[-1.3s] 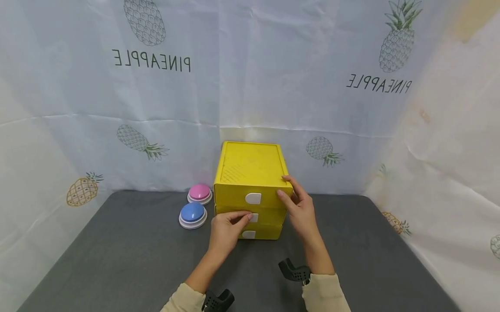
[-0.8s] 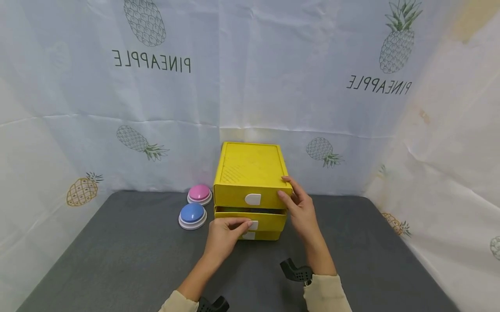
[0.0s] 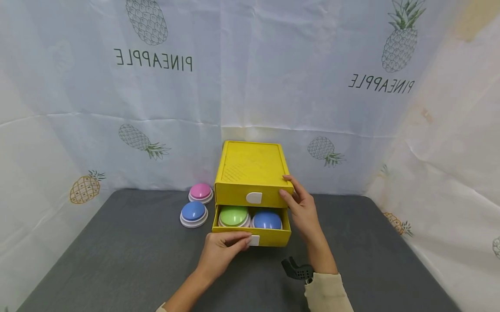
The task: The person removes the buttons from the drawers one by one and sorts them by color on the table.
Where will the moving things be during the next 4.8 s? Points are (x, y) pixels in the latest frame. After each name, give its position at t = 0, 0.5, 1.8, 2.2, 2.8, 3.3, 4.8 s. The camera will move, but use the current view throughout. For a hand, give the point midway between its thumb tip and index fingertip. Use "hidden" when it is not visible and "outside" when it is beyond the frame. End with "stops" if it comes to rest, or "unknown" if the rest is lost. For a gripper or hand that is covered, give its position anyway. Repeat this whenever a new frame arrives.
blue button with white base: (267, 222) (267, 222) (270, 235) (270, 234) (269, 234) (268, 232) (223, 212)
left hand: (251, 241) (250, 255) (269, 229) (274, 229) (275, 234) (274, 232) (220, 208)

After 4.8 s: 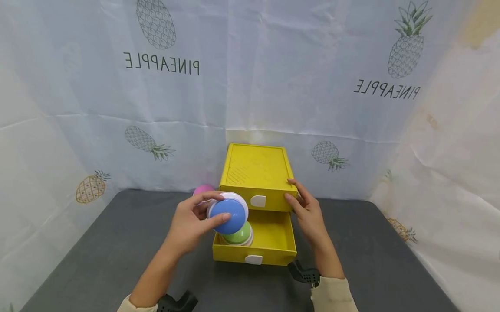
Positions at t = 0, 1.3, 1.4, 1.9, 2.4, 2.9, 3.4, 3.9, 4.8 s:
blue button with white base: (228, 214) (164, 204) (166, 206) (169, 213) (172, 213) (172, 214) (171, 213) stops
left hand: (225, 210) (158, 197) (159, 199) (161, 206) (163, 208) (169, 209) (166, 207) (200, 203) (239, 220)

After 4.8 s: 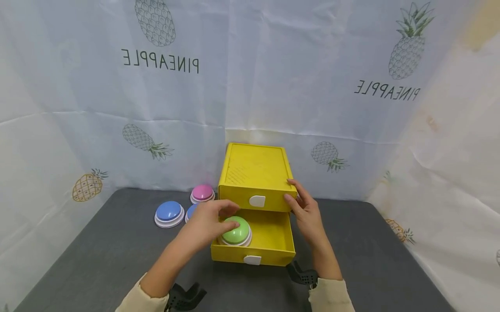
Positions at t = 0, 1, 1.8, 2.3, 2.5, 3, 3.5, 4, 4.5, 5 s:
green button with white base: (236, 231) (243, 236) (245, 235) (243, 231) (243, 230) (218, 215) (191, 230) (188, 243) (190, 242) (190, 239)
left hand: (238, 221) (245, 232) (247, 234) (247, 235) (247, 232) (217, 206) (189, 220) (186, 232) (192, 239) (192, 236)

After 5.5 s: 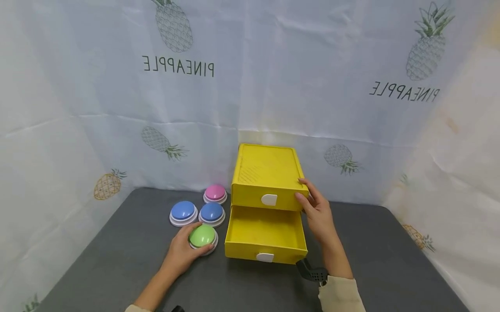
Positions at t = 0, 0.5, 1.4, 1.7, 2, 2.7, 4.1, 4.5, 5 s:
yellow drawer with white handle: (266, 238) (266, 238) (266, 238) (266, 238) (266, 238) (266, 238) (265, 234) (266, 230) (266, 222)
left hand: (206, 236) (205, 237) (207, 236) (206, 234) (207, 234) (231, 241) (262, 254) (263, 246) (262, 227)

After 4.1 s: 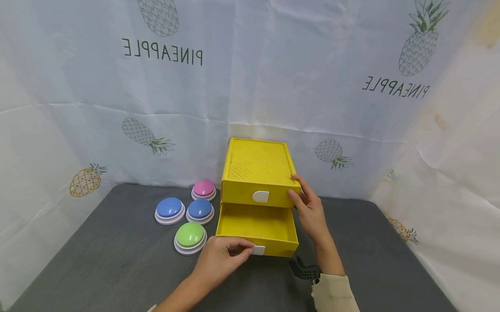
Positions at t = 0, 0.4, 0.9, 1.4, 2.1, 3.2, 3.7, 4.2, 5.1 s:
yellow drawer with white handle: (257, 233) (257, 229) (257, 220) (257, 216) stops
yellow drawer with white handle: hidden hidden (256, 233) (256, 233) (255, 231) (255, 240) (255, 253) (254, 257) (258, 260)
pink button with white base: hidden hidden hidden hidden hidden (273, 241) (273, 241) (273, 241) (274, 253)
left hand: (253, 253) (254, 244) (253, 225) (249, 221) (254, 237) (254, 251) (256, 272) (255, 281) (275, 247)

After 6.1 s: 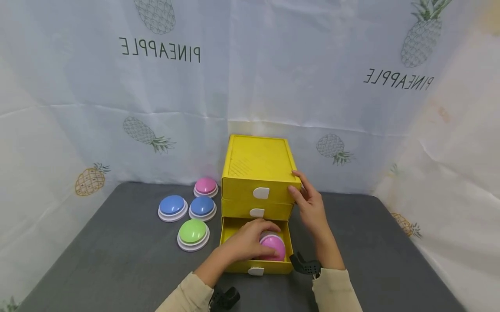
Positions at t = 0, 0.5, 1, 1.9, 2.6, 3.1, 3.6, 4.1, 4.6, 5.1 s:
pink button with white base: (272, 248) (268, 244) (248, 237) (184, 181) (182, 178) (182, 185) stops
left hand: (279, 246) (278, 239) (257, 232) (183, 175) (176, 171) (172, 181) (172, 183) (177, 179) (202, 198) (235, 236)

